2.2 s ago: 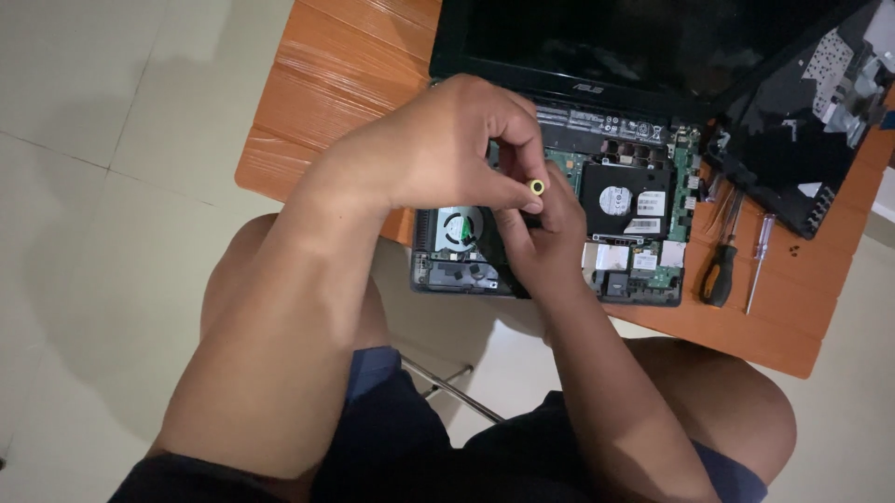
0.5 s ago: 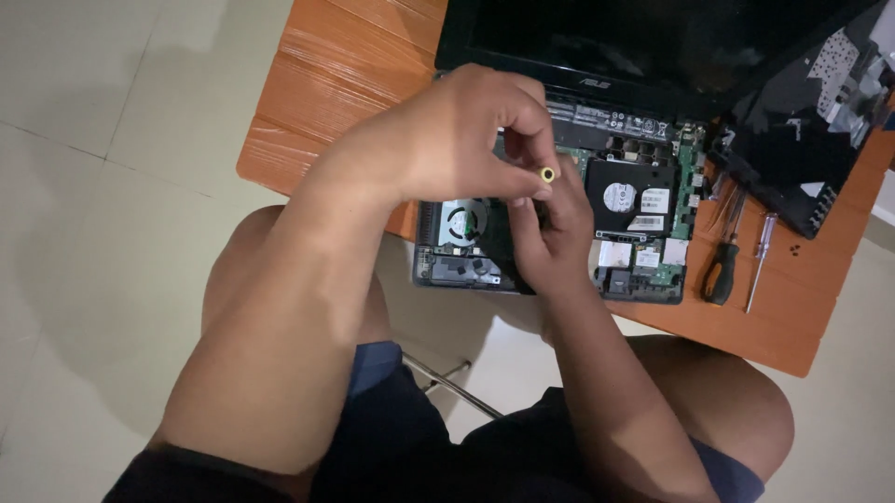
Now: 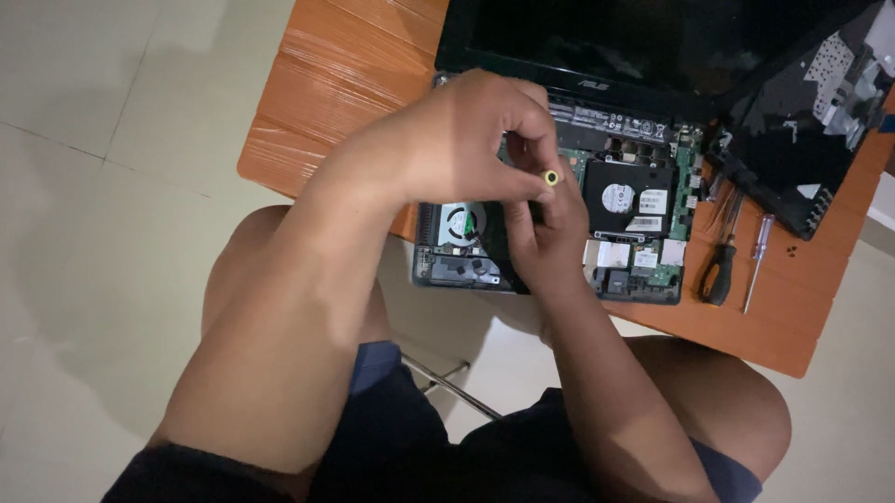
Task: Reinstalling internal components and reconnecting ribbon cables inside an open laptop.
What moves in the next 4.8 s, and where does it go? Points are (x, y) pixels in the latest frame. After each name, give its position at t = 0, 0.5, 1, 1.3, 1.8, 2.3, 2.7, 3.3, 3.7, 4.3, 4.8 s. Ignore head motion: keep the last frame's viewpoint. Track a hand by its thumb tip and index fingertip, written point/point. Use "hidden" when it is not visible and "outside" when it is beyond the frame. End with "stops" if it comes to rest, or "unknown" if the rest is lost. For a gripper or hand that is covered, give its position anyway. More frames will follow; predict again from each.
black precision screwdriver with yellow cap: (548, 182) (600, 175) (879, 307) (858, 293) (838, 267) (890, 248) (713, 200) (694, 222) (672, 243) (666, 246) (629, 248)
left hand: (538, 192)/(538, 176) (571, 203)/(633, 98) (556, 202)/(587, 132) (549, 204)/(575, 145) (532, 202)/(556, 147) (602, 215)/(614, 181) (639, 221)/(636, 213) (623, 208)/(619, 208) (621, 222)/(608, 218) (631, 219)/(609, 222) (604, 148)/(609, 151)
right hand: (509, 187)/(519, 149) (577, 186)/(565, 172) (849, 299)/(846, 301) (825, 281)/(827, 284) (810, 270)/(813, 266) (854, 234)/(857, 234) (656, 197)/(653, 192) (641, 204)/(638, 198) (633, 211)/(629, 209) (630, 212)/(632, 207) (597, 242)/(598, 225)

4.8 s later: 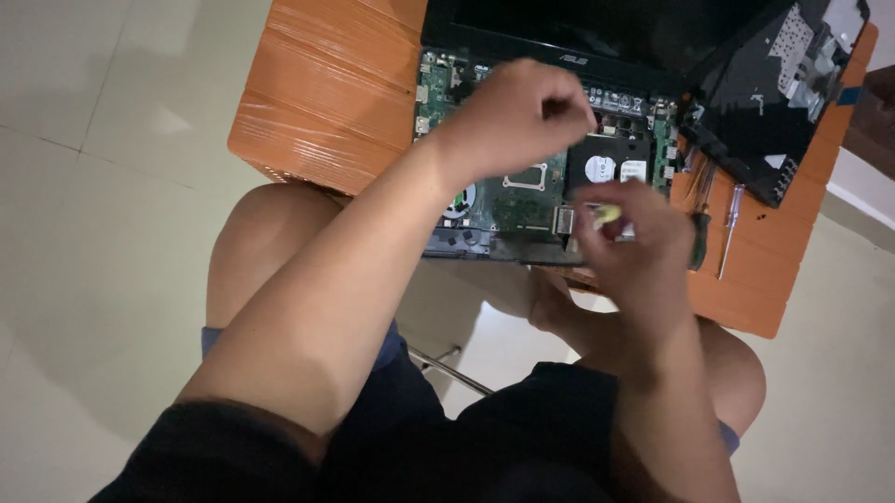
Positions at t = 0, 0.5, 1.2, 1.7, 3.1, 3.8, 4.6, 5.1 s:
black precision screwdriver with yellow cap: (610, 217) (504, 240) (503, 255) (504, 262) (499, 250) (511, 237) (587, 206) (645, 200)
left hand: (584, 123)/(588, 127) (561, 102)/(548, 106) (558, 103)/(546, 106) (557, 102)/(546, 107) (557, 107)/(544, 112) (557, 110)/(544, 112) (608, 212)/(608, 201) (612, 190)/(605, 184)
right hand: (580, 213)/(581, 196) (512, 248)/(502, 236) (510, 254)/(500, 231) (514, 257)/(494, 229) (506, 254)/(499, 238) (512, 245)/(498, 232) (562, 208)/(541, 214) (631, 208)/(598, 216)

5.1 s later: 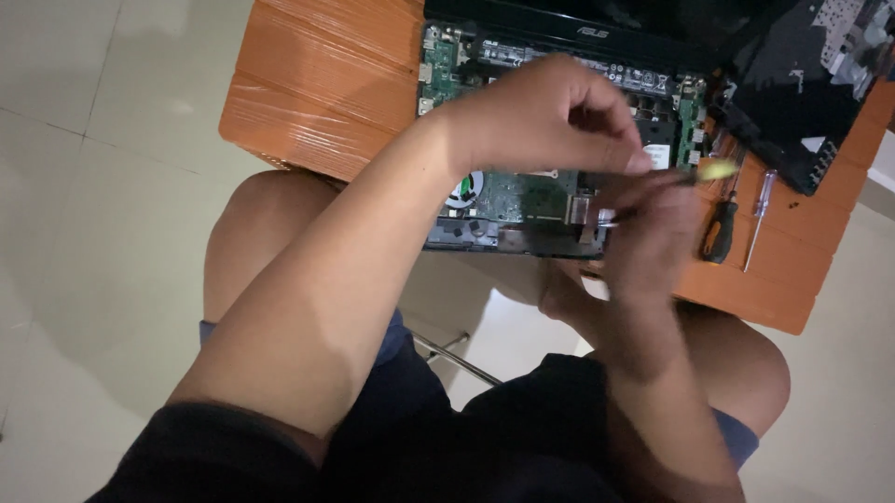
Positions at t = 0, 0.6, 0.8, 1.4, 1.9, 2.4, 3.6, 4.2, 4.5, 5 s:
black precision screwdriver with yellow cap: (671, 183) (660, 184) (572, 212) (509, 225) (628, 189) (836, 179) (777, 147) (602, 189) (597, 185) (589, 184)
left hand: (638, 173)/(630, 167) (645, 81)/(624, 85) (645, 79)/(626, 82) (648, 77)/(625, 85) (651, 78)/(630, 84) (583, 145)/(587, 134) (579, 136)/(592, 123) (582, 114)/(568, 112) (568, 114)/(555, 112) (572, 117)/(563, 113)
right hand: (656, 192)/(619, 201) (624, 189)/(620, 180) (543, 223)/(540, 209) (512, 230)/(507, 218) (594, 202)/(602, 184) (778, 176)/(788, 176) (722, 156)/(729, 150) (589, 196)/(598, 181) (586, 196)/(594, 178) (578, 190)/(588, 181)

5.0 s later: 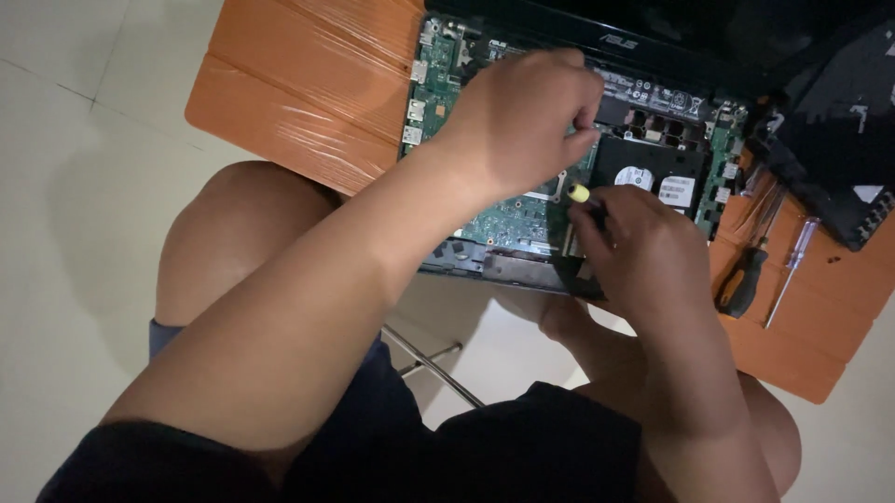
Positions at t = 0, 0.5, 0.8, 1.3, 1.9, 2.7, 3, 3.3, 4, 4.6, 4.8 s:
black precision screwdriver with yellow cap: (594, 208) (592, 207) (614, 202) (595, 207) (581, 210) (602, 207) (600, 207) (584, 221) (725, 208) (663, 212) (660, 213)
left hand: (582, 134)/(572, 129) (581, 137)/(573, 133) (585, 142)/(575, 135) (577, 142)/(568, 141) (576, 143)/(571, 140) (578, 146)/(571, 141) (576, 144)/(568, 143) (575, 144)/(568, 145) (591, 150)/(582, 144) (655, 214)/(655, 195) (649, 217)/(654, 194)
right hand: (581, 213)/(594, 206) (581, 217)/(593, 209) (593, 220)/(604, 213) (585, 225)/(594, 210) (581, 219)/(589, 214) (576, 219)/(590, 217) (578, 221)/(591, 222) (586, 230)/(588, 218) (715, 200)/(664, 209) (618, 216)/(613, 202) (617, 217)/(614, 194)

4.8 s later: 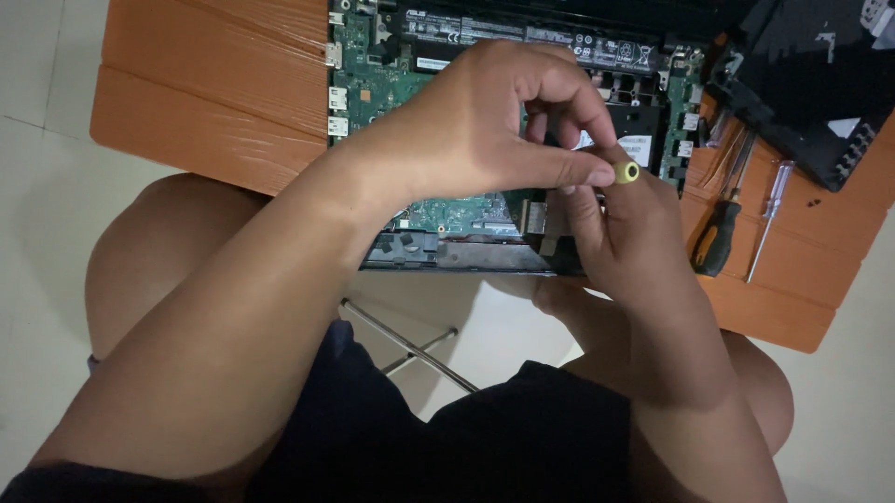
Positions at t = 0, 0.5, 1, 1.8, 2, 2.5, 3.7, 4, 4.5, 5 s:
black precision screwdriver with yellow cap: (615, 176) (608, 182) (598, 184) (597, 186) (600, 186) (602, 184) (601, 184) (602, 183) (631, 164) (718, 139)
left hand: (598, 183)/(600, 157) (588, 198)/(591, 169) (592, 205)/(591, 184) (585, 202)/(588, 180) (589, 203)/(591, 185) (591, 202)/(590, 182) (588, 199)/(592, 182) (590, 198)/(591, 184) (602, 177)/(616, 150) (498, 176)/(500, 169)
right hand: (575, 185)/(570, 160) (570, 184)/(566, 174) (556, 191)/(566, 169) (562, 200)/(562, 181) (555, 196)/(571, 177) (572, 194)/(579, 185) (566, 194)/(562, 174) (557, 194)/(561, 172) (576, 173)/(587, 160) (718, 126)/(699, 138)

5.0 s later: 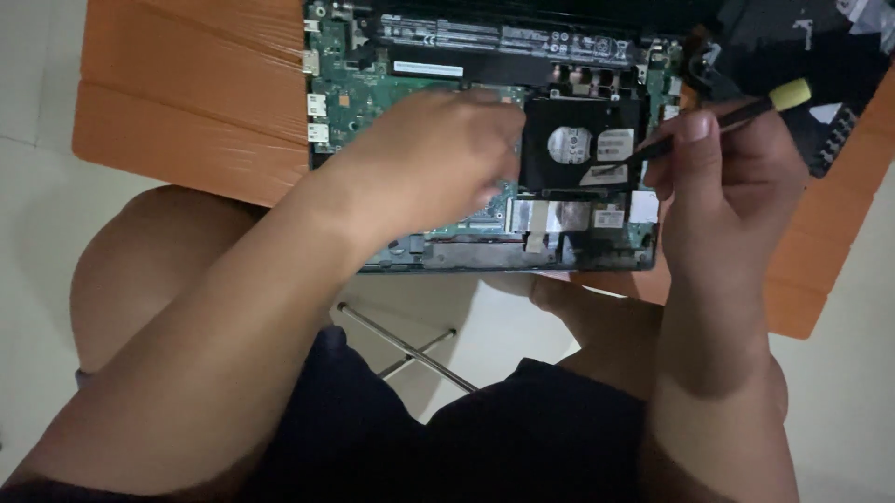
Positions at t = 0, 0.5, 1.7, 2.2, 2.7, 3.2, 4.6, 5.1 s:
black precision screwdriver with yellow cap: (699, 131) (699, 127) (692, 127) (689, 122) (609, 167) (584, 188) (555, 214) (552, 214)
left hand: (482, 179)/(483, 171) (498, 174)/(500, 177) (475, 184)/(503, 168) (480, 186)/(488, 174) (463, 172)/(480, 155) (464, 173)/(478, 161) (463, 182)/(469, 181) (465, 184)/(474, 187)
right hand: (697, 118)/(681, 131) (697, 120)/(684, 129) (681, 118)/(671, 127) (679, 117)/(669, 128) (576, 174)/(574, 165) (550, 199)/(553, 186) (546, 230)/(549, 208) (544, 226)/(549, 214)

